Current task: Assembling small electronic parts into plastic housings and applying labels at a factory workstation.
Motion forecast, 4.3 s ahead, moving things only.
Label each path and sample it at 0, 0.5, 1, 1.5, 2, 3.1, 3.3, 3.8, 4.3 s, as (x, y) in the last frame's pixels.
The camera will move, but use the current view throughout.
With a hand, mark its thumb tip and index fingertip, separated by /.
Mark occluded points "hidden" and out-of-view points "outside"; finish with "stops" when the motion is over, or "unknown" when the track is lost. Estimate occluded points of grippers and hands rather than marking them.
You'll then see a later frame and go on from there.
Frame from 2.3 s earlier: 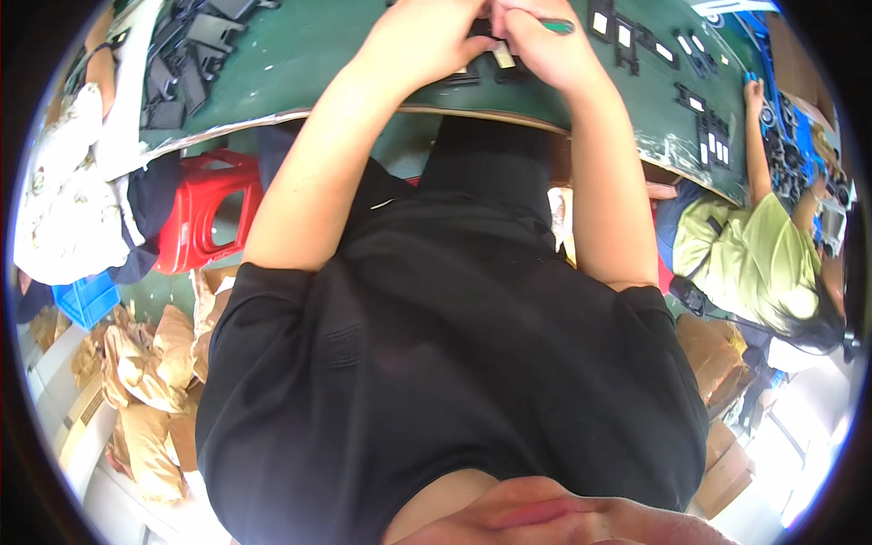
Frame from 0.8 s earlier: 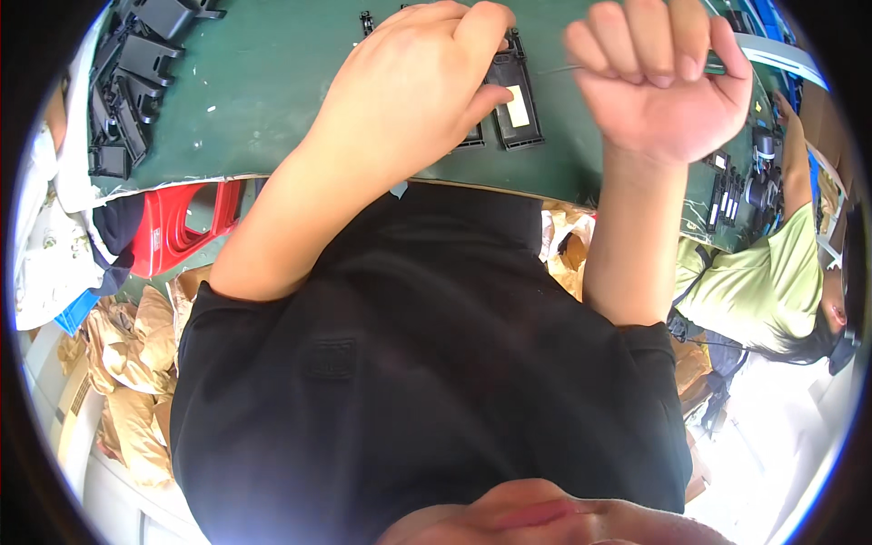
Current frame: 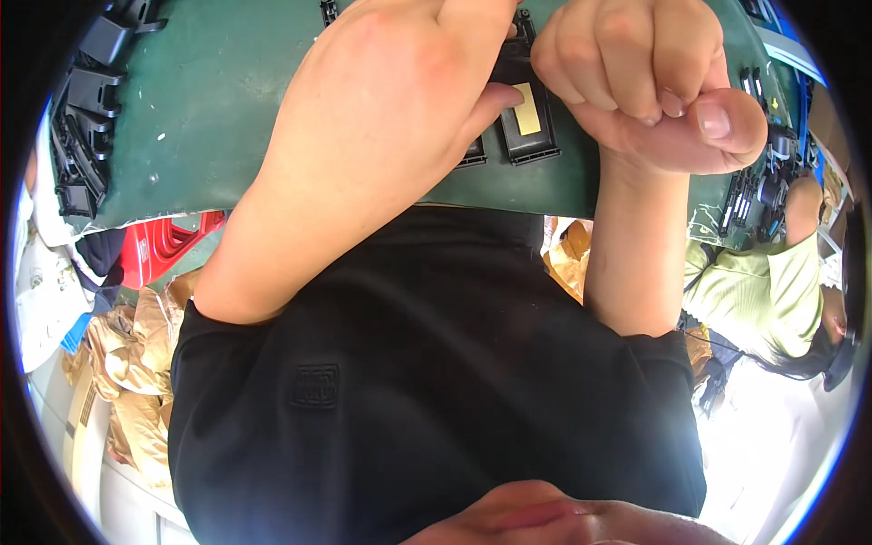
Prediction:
green-handled screwdriver: hidden hidden hidden hidden hidden (593, 128) (574, 123) (569, 139) (548, 133)
black plastic housing with label: (525, 104) (525, 104) (525, 104) (525, 104) (525, 104) (465, 105) (466, 109) (467, 108) (478, 105)
left hand: (502, 88)/(512, 7) (504, 92)/(517, 13) (509, 94)/(513, 16) (517, 83)/(502, 30) (527, 84)/(542, 6) (468, 85)/(451, 38) (469, 86)/(456, 41) (470, 83)/(457, 49) (470, 98)/(450, 69)
right hand: (725, 133)/(682, 113) (731, 138)/(686, 124) (724, 127)/(670, 117) (719, 98)/(631, 105) (836, 193)/(744, 164) (553, 88)/(538, 70) (538, 90)/(530, 77) (540, 119)/(528, 107) (536, 120)/(527, 107)

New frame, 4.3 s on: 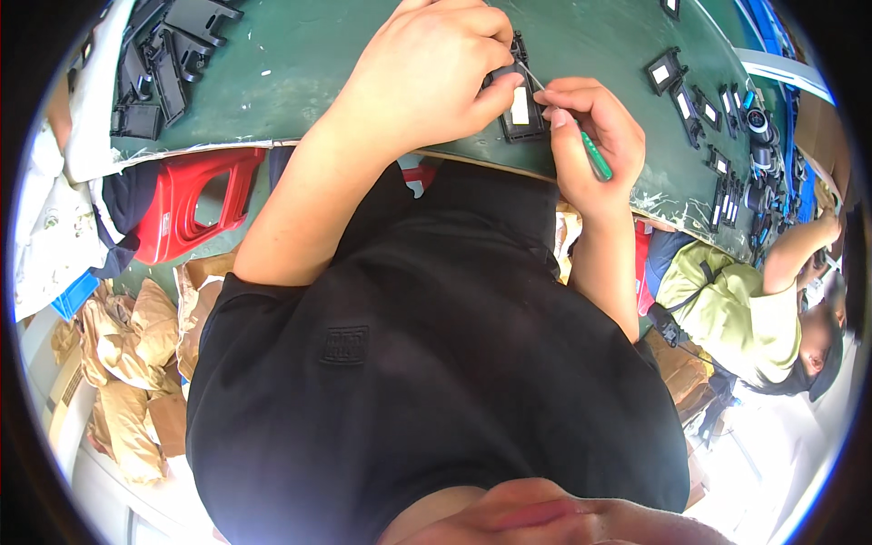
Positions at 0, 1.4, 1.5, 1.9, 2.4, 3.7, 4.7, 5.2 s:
green-handled screwdriver: (567, 120) (574, 117) (575, 116) (578, 112) (580, 112) (574, 119) (551, 105) (551, 102)
black plastic housing with label: (518, 98) (518, 96) (519, 95) (519, 98) (521, 98) (518, 87) (661, 48) (661, 48)
black plastic housing with label: hidden hidden hidden hidden hidden (460, 70) (477, 83) (479, 78)
left hand: (516, 89)/(501, 70) (507, 76)/(512, 26) (508, 76)/(511, 26) (509, 75)/(511, 29) (500, 72)/(503, 37) (450, 45)/(465, 0) (489, 82)/(464, 50) (488, 79)/(458, 51)
right hand: (558, 111)/(552, 101) (557, 106)/(548, 94) (557, 107)/(547, 96) (561, 106)/(546, 97) (564, 107)/(547, 98) (556, 102)/(544, 97) (522, 80)/(517, 79) (524, 77)/(516, 77)

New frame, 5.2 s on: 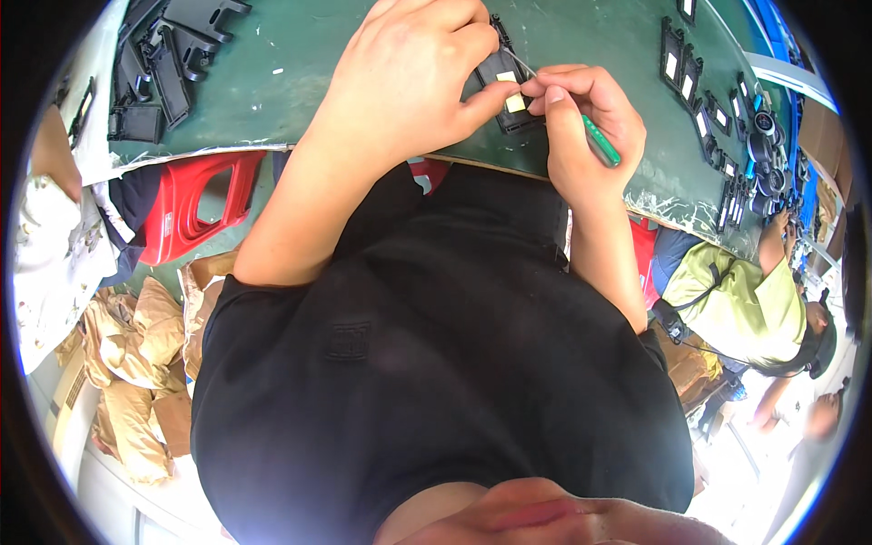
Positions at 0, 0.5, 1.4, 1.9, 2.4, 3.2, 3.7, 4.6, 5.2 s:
green-handled screwdriver: (575, 110) (571, 110) (572, 97) (571, 95) (568, 82) (609, 94) (630, 101) (585, 110) (592, 106)
black plastic housing with label: (508, 86) (505, 86) (502, 78) (501, 81) (501, 78) (681, 63) (691, 72) stops
plain black plastic housing: hidden hidden hidden hidden hidden hidden hidden (554, 84) (567, 100)
plain black plastic housing: hidden hidden hidden hidden hidden hidden hidden (389, 22) (526, 103)
left hand: (515, 85)/(485, 55) (512, 87)/(482, 58) (505, 80)/(496, 0) (513, 72)/outside (472, 61)/(496, 4) (443, 11)/outside outside (421, 55)/(394, 21) (478, 84)/(520, 71)
right hand: (549, 84)/(541, 84) (546, 86)/(539, 85) (542, 83)/(533, 79) (541, 81)/(535, 81) (530, 71)/(523, 70) (701, 69)/(699, 65) (610, 67)/(592, 64) (555, 117)/(563, 97) (555, 106)/(571, 86)

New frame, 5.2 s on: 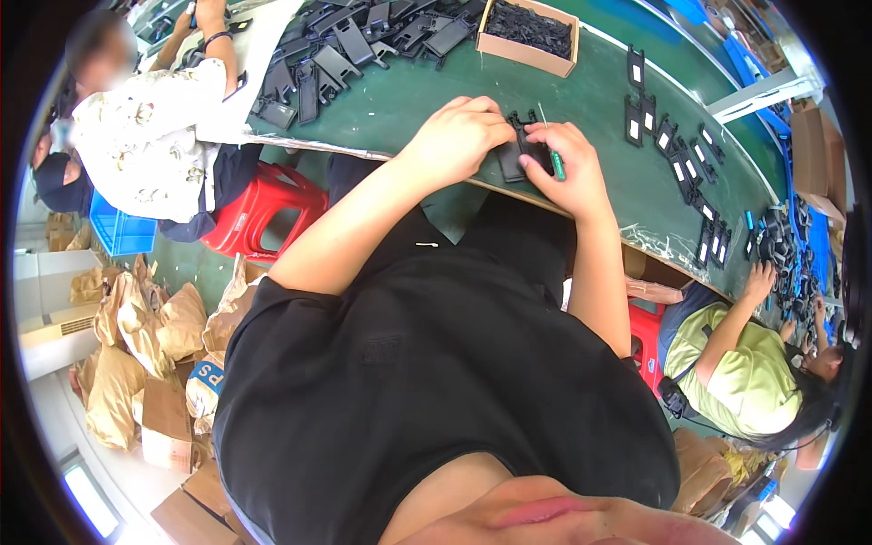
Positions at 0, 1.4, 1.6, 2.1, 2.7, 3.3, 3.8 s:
plain black plastic housing: (511, 154) (523, 128) (522, 132) (539, 134) (543, 129) (536, 141) (529, 143)
plain black plastic housing: hidden hidden (472, 100) (528, 109) (524, 107) (513, 135) (506, 134)
plain black plastic housing: hidden (461, 111) (461, 111) (461, 111) (467, 93) (496, 121) (484, 126)
left hand: (481, 142)/(507, 134) (452, 140)/(458, 123) (463, 118)/(464, 102) (520, 103)/(517, 101) (465, 108)/(453, 94) (503, 136)/(479, 111) (496, 128)/(471, 106)
right hand: (530, 156)/(537, 140) (538, 150)/(540, 140) (538, 154)/(540, 144) (549, 148)/(550, 143) (550, 144)/(552, 138) (549, 154)/(549, 146) (548, 153)/(547, 148)

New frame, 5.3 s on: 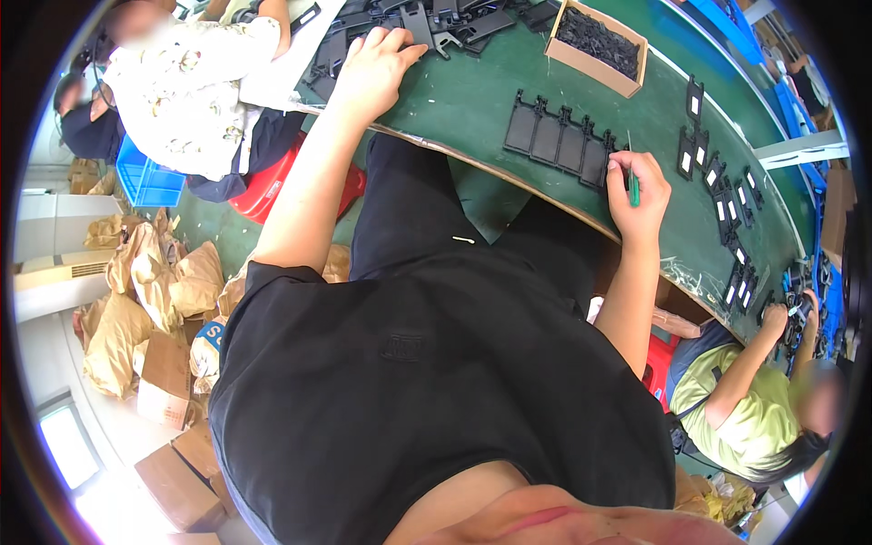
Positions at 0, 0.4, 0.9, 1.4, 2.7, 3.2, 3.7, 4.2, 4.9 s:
green-handled screwdriver: (632, 176) (631, 177) (630, 177) (634, 174) (647, 177) (648, 176) (671, 178) (664, 179) (660, 177)
plain black plastic housing: (610, 169) (610, 172) (610, 169) (615, 166) (620, 171) (626, 175) (649, 184) stops
plain black plastic housing: (399, 38) (461, 73) (483, 113) (508, 120) (522, 123) stops
plain black plastic housing: hidden hidden hidden hidden (422, 70) (492, 114) (514, 113) stops
plain black plastic housing: hidden hidden hidden hidden hidden hidden (433, 43) (451, 108) (496, 104)
left hand: (389, 67)/(421, 46) (458, 87)/(464, 68) (463, 115)/(466, 105) (500, 127)/(500, 119) (406, 76)/(410, 73) (489, 116)/(489, 107) (431, 60)/(423, 30) (426, 101)/(449, 97) (429, 102)/(433, 89)
right hand: (616, 165)/(617, 160) (615, 165)/(615, 159) (615, 165)/(614, 161) (619, 162)/(620, 157) (631, 159)/(633, 156) (633, 159)/(635, 156) (658, 162)/(656, 160) (651, 158)/(650, 156) (644, 159)/(646, 157)

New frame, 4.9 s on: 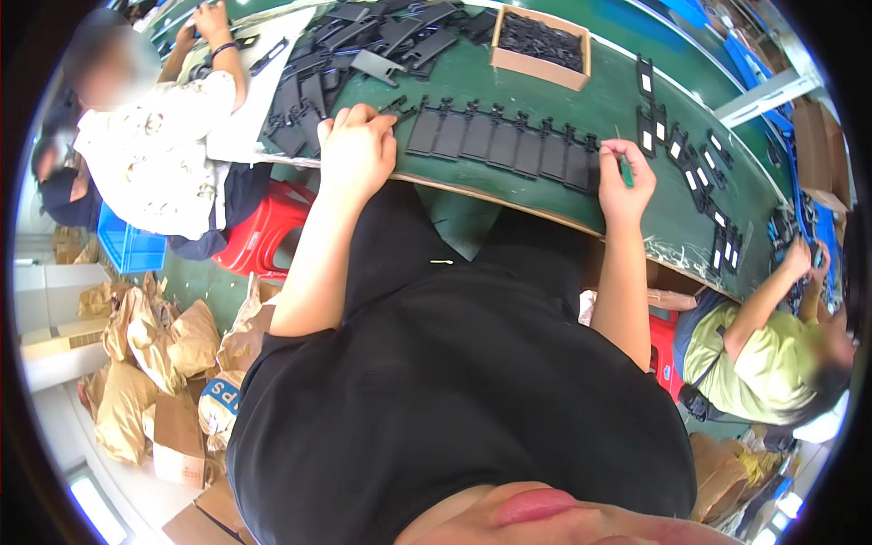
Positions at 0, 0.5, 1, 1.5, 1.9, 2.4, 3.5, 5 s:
green-handled screwdriver: (623, 161) (658, 174) (662, 187) (670, 192) (633, 143) (575, 85) stops
plain black plastic housing: (387, 119) (427, 123) (432, 131) (432, 131) (432, 131) (432, 131) (432, 131) hidden
left hand: (387, 132)/(389, 119) (436, 135)/(431, 118) (473, 69)/(472, 59) (491, 21)/(497, 17) (497, 40)/(497, 36) (509, 43)/(509, 41) (508, 27)/(514, 25) (567, 113)/(581, 98)
right hand: (605, 147)/(606, 144) (644, 164)/(642, 160) (648, 176)/(651, 171) (666, 175)/(660, 167) (611, 126)/(622, 123) outside unknown

